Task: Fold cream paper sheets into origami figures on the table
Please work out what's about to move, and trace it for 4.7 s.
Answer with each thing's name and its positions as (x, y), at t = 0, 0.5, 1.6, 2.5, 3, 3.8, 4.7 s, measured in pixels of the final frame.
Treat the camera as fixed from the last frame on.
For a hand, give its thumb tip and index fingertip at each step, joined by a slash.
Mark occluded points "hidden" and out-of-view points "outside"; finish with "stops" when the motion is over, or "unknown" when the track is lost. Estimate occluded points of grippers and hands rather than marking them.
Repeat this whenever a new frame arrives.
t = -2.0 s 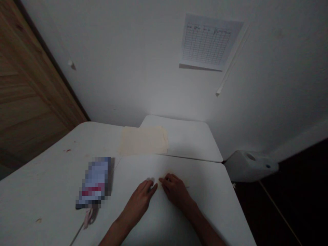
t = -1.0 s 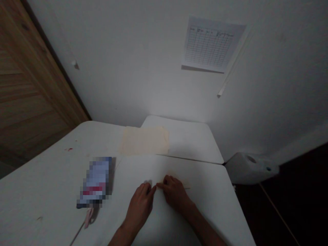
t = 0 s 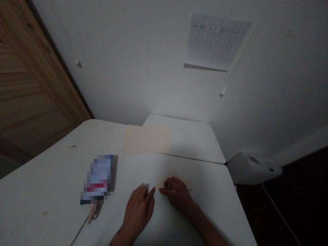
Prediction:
folded cream origami paper: (165, 183) (167, 187) (177, 184) stops
left hand: (151, 197)/(155, 189) (152, 203)/(153, 202) (169, 187)/(175, 187) (171, 184)/(177, 178) (172, 187)/(180, 185) stops
right hand: (163, 189)/(158, 191) (184, 184)/(184, 176) (184, 180)/(179, 172) (184, 184)/(178, 183) (187, 185)/(181, 181) (190, 188)/(184, 180) (187, 186)/(178, 178)

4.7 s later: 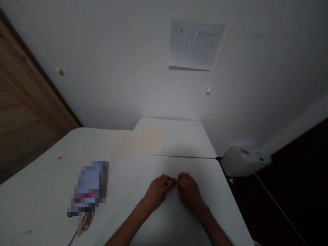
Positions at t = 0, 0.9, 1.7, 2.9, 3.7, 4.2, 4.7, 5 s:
folded cream origami paper: (170, 184) (163, 187) (163, 181) (164, 184) (164, 186) (162, 186) (162, 188) (163, 188)
left hand: (166, 187)/(175, 184) (159, 196)/(159, 186) (158, 195)/(160, 190) (163, 179)/(162, 182) (159, 179)/(161, 179) (160, 178)/(163, 179) (157, 180)/(160, 179) (158, 180)/(162, 170)
right hand: (181, 185)/(172, 178) (185, 184)/(177, 179) (170, 186)/(183, 170) (167, 185)/(167, 176) (171, 182)/(169, 178) (166, 182)/(164, 177) (171, 182)/(168, 178) (171, 181)/(167, 179)

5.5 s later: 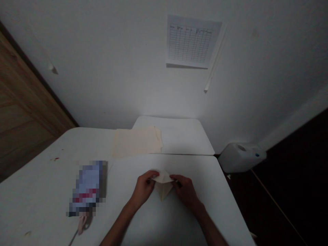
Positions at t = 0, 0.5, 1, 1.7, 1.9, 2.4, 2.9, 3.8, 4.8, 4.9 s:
left hand: (153, 181)/(159, 176) (152, 186)/(160, 181) (151, 192)/(159, 184) (157, 193)/(160, 185) (164, 192)/(161, 182) (162, 192)/(162, 185) (162, 193)/(168, 186) (164, 190)/(168, 182) stops
right hand: (173, 182)/(170, 177) (177, 184)/(170, 180) (179, 188)/(171, 183) (170, 188)/(171, 185) (170, 188)/(171, 184) (170, 188)/(170, 184) (170, 189)/(169, 181) (171, 188)/(169, 180) (176, 188)/(173, 186) (177, 188)/(174, 188)

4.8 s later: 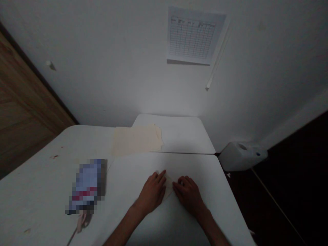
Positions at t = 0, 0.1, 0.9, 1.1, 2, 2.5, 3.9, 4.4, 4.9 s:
right hand: (176, 186)/(173, 185) (176, 187)/(174, 187) (171, 181)/(165, 172) (172, 182)/(166, 174) (175, 187)/(168, 177) (176, 189)/(168, 178) (169, 180)/(165, 174) (169, 187)/(165, 174) (169, 186)/(166, 173)

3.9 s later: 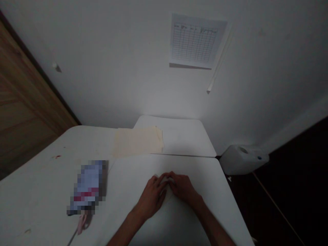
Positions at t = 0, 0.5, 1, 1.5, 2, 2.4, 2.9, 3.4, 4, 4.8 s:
left hand: (164, 190)/(171, 182) (164, 192)/(170, 183) (164, 191)/(170, 182) (164, 192)/(168, 180) (160, 196)/(163, 184) (153, 202)/(157, 189) (151, 196)/(155, 186) (160, 200)/(168, 189) (161, 197)/(164, 196) (161, 201)/(163, 189)
right hand: (170, 183)/(166, 176) (170, 189)/(166, 176) (170, 189)/(166, 175) (170, 190)/(167, 176) (170, 190)/(167, 176) (170, 190)/(167, 176) (171, 190)/(166, 176) (170, 187)/(166, 174) (171, 186)/(168, 181) (172, 190)/(172, 182)

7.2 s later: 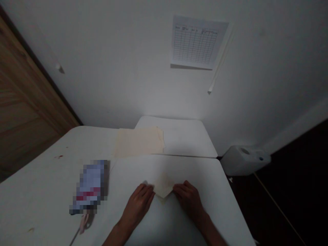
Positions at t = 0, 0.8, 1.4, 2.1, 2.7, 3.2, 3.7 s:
left hand: (154, 193)/(156, 189) (160, 195)/(167, 191) (154, 192)/(156, 190) (155, 192)/(154, 193) (156, 186)/(155, 191) (156, 184)/(154, 189) (156, 184)/(154, 188)
right hand: (175, 190)/(172, 190) (175, 191)/(169, 190) (176, 188)/(174, 186) (177, 189)/(175, 187) (175, 186)/(173, 182) (175, 185)/(174, 180) (174, 186)/(171, 186)

